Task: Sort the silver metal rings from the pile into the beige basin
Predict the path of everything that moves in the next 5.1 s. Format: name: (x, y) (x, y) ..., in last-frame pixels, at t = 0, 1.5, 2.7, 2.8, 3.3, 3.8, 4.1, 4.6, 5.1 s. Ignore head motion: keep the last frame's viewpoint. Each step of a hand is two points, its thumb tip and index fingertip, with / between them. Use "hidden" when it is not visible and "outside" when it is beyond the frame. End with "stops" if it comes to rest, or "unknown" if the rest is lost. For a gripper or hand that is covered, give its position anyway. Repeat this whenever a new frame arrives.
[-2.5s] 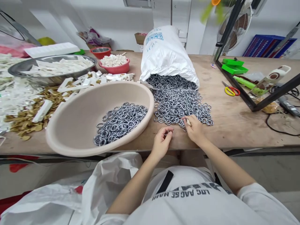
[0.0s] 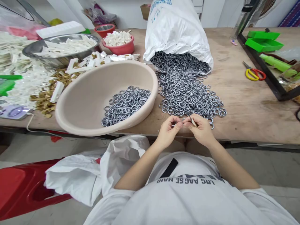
small blade with white handle: (193, 121) (183, 131) (191, 123) (192, 122) (192, 124) (186, 131) (189, 119) (196, 117) (191, 125)
handful of silver rings: (180, 123) (179, 128) (178, 125) (179, 128) (181, 133) (181, 134) (173, 132) (177, 124) (182, 133)
left hand: (181, 121)/(180, 125) (178, 120)/(181, 129) (178, 123)/(179, 123) (182, 125)/(182, 126) (181, 124)/(182, 135) (183, 127)/(183, 137) (173, 124)/(178, 130) (182, 122)/(183, 123) (183, 124)/(184, 134)
right hand: (184, 123)/(183, 123) (180, 133)/(184, 134) (185, 122)/(185, 126) (186, 122)/(186, 126) (186, 127)/(185, 127) (186, 131)/(193, 138) (189, 121)/(191, 118) (186, 117)/(189, 119) (182, 129)/(182, 128)

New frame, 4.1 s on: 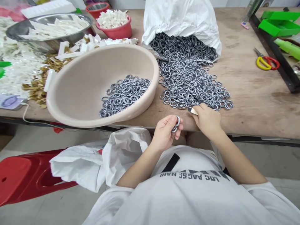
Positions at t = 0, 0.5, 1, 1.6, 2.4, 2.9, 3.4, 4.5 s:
small blade with white handle: (193, 111) (201, 109) (196, 118) (190, 125) (191, 111) (194, 114) (199, 119) (192, 111)
handful of silver rings: (176, 124) (181, 116) (186, 126) (185, 127) (172, 124) (178, 121) (186, 124) (176, 127)
left hand: (177, 116)/(181, 122) (186, 114)/(187, 116) (187, 116)/(188, 127) (187, 116)/(185, 127) (174, 115)/(177, 114) (187, 119)/(186, 119) (188, 116)/(188, 126) (178, 118)/(183, 119)
right hand: (193, 113)/(195, 111) (191, 109)/(194, 111) (186, 121)/(186, 121) (186, 128)/(195, 132) (192, 112)/(191, 111) (188, 116)/(189, 120) (191, 120)/(193, 121) (191, 113)/(194, 112)

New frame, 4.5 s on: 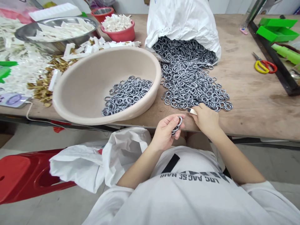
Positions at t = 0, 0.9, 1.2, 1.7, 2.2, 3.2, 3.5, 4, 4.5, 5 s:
small blade with white handle: (192, 111) (199, 116) (191, 123) (188, 113) (185, 105) (195, 115) (196, 118) (190, 126) (190, 127) (194, 118)
handful of silver rings: (177, 126) (188, 125) (186, 126) (183, 127) (165, 125) (181, 119) (185, 127) (185, 128) (185, 129) (174, 124)
left hand: (179, 117)/(184, 118) (189, 116)/(191, 125) (188, 114)/(188, 123) (186, 118)/(186, 127) (166, 115)/(170, 113) (184, 114)/(185, 121) (188, 117)/(189, 126) (185, 114)/(187, 125) (186, 117)/(187, 129) (176, 111)/(180, 112)
right hand: (192, 113)/(194, 112) (192, 118)/(190, 118) (191, 126)/(194, 129) (189, 122)/(192, 130) (183, 107)/(184, 106) (186, 120)/(183, 113) (188, 121)/(188, 119) (185, 130)/(195, 132) (187, 128)/(197, 134) (193, 120)/(195, 119)

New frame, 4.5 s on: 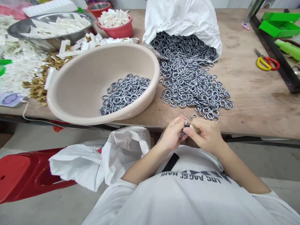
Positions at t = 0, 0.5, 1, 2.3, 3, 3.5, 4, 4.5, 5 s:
small blade with white handle: (189, 126) (194, 117) (203, 116) (193, 125) (192, 127) (192, 127) (186, 109) (198, 108) (199, 112)
handful of silver rings: (184, 128) (173, 124) (183, 125) (186, 129) (184, 130) (184, 132) (176, 129) (178, 125) (186, 124)
left hand: (185, 116)/(186, 128) (175, 110)/(179, 111) (193, 124)/(192, 127) (190, 118)/(188, 127) (190, 120)/(186, 130) (189, 121)/(186, 130) (181, 120)/(186, 124) (182, 113)/(183, 114) (188, 116)/(188, 125)
right hand: (186, 127)/(196, 133) (193, 119)/(195, 118) (194, 115)/(193, 116) (192, 126)/(196, 128) (190, 130)/(196, 135) (189, 131)/(196, 137) (183, 111)/(185, 106) (190, 106)/(192, 114) (193, 113)/(193, 118)

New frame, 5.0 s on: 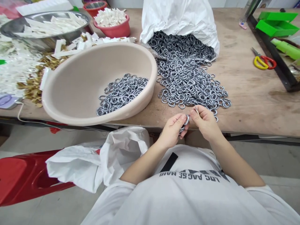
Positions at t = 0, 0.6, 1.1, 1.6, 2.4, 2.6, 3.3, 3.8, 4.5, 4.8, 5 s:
small blade with white handle: (197, 111) (190, 124) (195, 121) (188, 107) (197, 111) (190, 117) (192, 124) (190, 124) (198, 110) (175, 89) (125, 66)
handful of silver rings: (184, 124) (183, 127) (183, 126) (178, 128) (184, 124) (182, 129) (184, 127) (182, 127) (176, 120) (158, 103) (110, 81)
left hand: (186, 115)/(186, 124) (186, 115)/(185, 124) (186, 119)/(185, 127) (181, 120)/(181, 127) (188, 115)/(186, 122) (185, 115)/(187, 123) (187, 116)/(187, 123) (186, 117)/(185, 126) (182, 117)/(183, 119) (161, 94)/(164, 101) (115, 77)/(117, 79)
right hand: (190, 112)/(191, 117) (185, 128)/(198, 133) (187, 123)/(187, 118) (182, 110)/(184, 113) (186, 113)/(186, 117) (184, 122)/(185, 117) (189, 127)/(196, 131) (188, 127)/(196, 134) (187, 109)/(190, 113) (162, 90)/(166, 95) (109, 66)/(118, 69)

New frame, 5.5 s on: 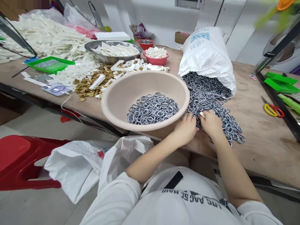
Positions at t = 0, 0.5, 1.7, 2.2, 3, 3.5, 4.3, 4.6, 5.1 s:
small blade with white handle: (202, 114) (218, 127) (214, 145) (213, 147) (200, 140) (218, 150) (209, 148) (209, 149) (207, 141)
few silver rings: hidden hidden (208, 142) (209, 145) (189, 135) (204, 143) (203, 144) (204, 145) (196, 144)
pile of silver rings: (211, 108) (212, 114) stops
left hand: (199, 128)/(198, 119) (200, 129)/(200, 127) (211, 144)/(207, 144) (213, 148)/(208, 148) (189, 135)/(188, 141) (209, 151)/(207, 142) (207, 150)/(205, 148) (206, 151)/(205, 150) (195, 140)/(194, 146)
right hand: (200, 114)/(201, 117) (215, 127)/(210, 124) (216, 147)/(213, 150) (215, 151)/(212, 152) (201, 141)/(199, 140) (213, 139)/(209, 145) (210, 151)/(207, 153) (209, 152)/(210, 157) (204, 142)/(206, 138)

